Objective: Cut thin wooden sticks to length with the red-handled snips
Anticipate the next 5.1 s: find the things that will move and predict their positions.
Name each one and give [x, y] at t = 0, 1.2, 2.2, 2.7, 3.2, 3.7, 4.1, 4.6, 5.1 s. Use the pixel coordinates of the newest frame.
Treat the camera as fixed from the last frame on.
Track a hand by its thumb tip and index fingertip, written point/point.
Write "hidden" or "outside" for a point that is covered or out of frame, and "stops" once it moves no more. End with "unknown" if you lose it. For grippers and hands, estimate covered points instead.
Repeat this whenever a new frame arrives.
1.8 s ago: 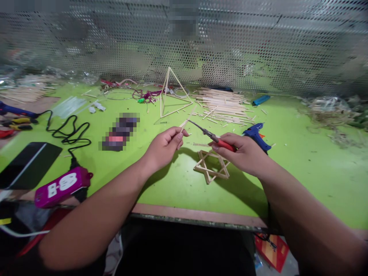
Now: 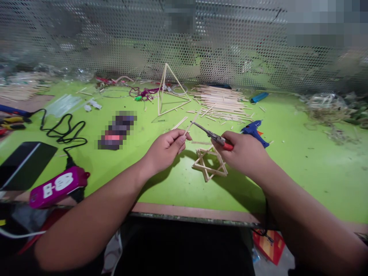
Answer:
red-handled snips: [216, 138] [222, 135] [220, 134] [220, 134] [213, 132] [201, 122] [200, 122] [198, 120] [195, 118]
thin wooden stick: [186, 131] [184, 135] [179, 141] [178, 138] [156, 117] [155, 118] [153, 117] [155, 115] [179, 135]
thin wooden stick: [181, 123] [181, 123] [181, 123] [181, 123] [181, 123] [181, 123] [173, 126] [176, 117] [184, 134]
thin wooden stick: [179, 123] [179, 123] [179, 123] [179, 123] [179, 123] [179, 123] [172, 126] [176, 117] [184, 136]
left hand: [187, 137]/[190, 141] [186, 140]/[188, 143] [185, 137]/[183, 136] [184, 135]/[181, 133] [161, 117]/[159, 116] [159, 115]/[157, 114] [157, 114]/[156, 113] [157, 114]/[158, 112] [187, 135]/[182, 134]
right hand: [214, 145]/[226, 150] [218, 138]/[232, 148] [218, 139]/[231, 145] [219, 141]/[229, 143] [212, 138]/[221, 134] [206, 128]/[208, 122] [181, 124]/[178, 127] [181, 121]/[177, 119] [184, 141]/[186, 140]

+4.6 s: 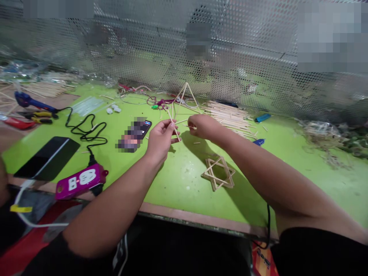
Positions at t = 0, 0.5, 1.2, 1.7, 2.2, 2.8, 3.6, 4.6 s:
thin wooden stick: [174, 125] [196, 145] [196, 147] stops
thin wooden stick: [190, 127] [199, 145] stops
thin wooden stick: [189, 127] [199, 146] hidden hidden hidden hidden hidden hidden
left hand: [177, 124]/[177, 123] [203, 146]/[197, 145] [205, 149]/[198, 145] [205, 151]/[197, 148] [204, 152]/[195, 149] [205, 153]/[196, 148] [205, 155]/[199, 150] [204, 158]/[199, 150]
right hand: [194, 131]/[190, 130] [199, 151]/[200, 150] [197, 151]/[199, 153] [199, 147]/[197, 146] [199, 145]/[197, 147] [197, 144]/[196, 145] [200, 147]/[198, 148] [197, 149]/[196, 152]

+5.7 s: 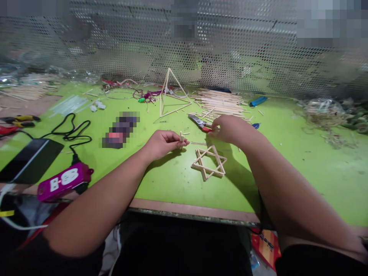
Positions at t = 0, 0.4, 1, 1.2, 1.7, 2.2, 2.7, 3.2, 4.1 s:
red-handled snips: [202, 124] [203, 126] [225, 122] [223, 127] [216, 135] [210, 137] stops
thin wooden stick: [182, 140] [181, 139] [183, 139] [183, 139] [182, 143] [178, 141] [177, 140] [178, 142] [193, 152]
thin wooden stick: hidden hidden hidden hidden [182, 143] [179, 140] [179, 140] [193, 143] [193, 143]
left hand: [189, 144]/[182, 144] [190, 144]/[183, 144] [190, 144]/[184, 144] [190, 144]/[185, 144] [191, 143]/[186, 143] [185, 136]/[182, 136] [185, 135]/[182, 133] [188, 136]/[185, 134] [191, 139]/[187, 137]
right hand: [209, 134]/[213, 133] [209, 134]/[213, 134] [228, 129]/[237, 134] [224, 134]/[227, 141] [225, 143]/[215, 138] [218, 145]/[210, 141] [215, 146]/[208, 143] stops

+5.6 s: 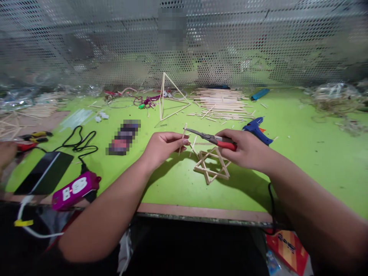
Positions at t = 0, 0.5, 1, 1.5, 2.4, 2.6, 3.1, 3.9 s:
left hand: [193, 141]/[188, 139] [192, 143]/[188, 142] [195, 140]/[184, 145] [190, 136]/[190, 148] [192, 137]/[192, 148] [192, 137]/[193, 148] [193, 138]/[193, 148] [187, 137]/[189, 142]
right hand: [220, 150]/[216, 143] [220, 151]/[221, 152] [219, 152]/[222, 154] [219, 153]/[222, 155] [220, 151]/[225, 155] [220, 151]/[226, 155] [220, 150]/[227, 156] [225, 144]/[232, 146]

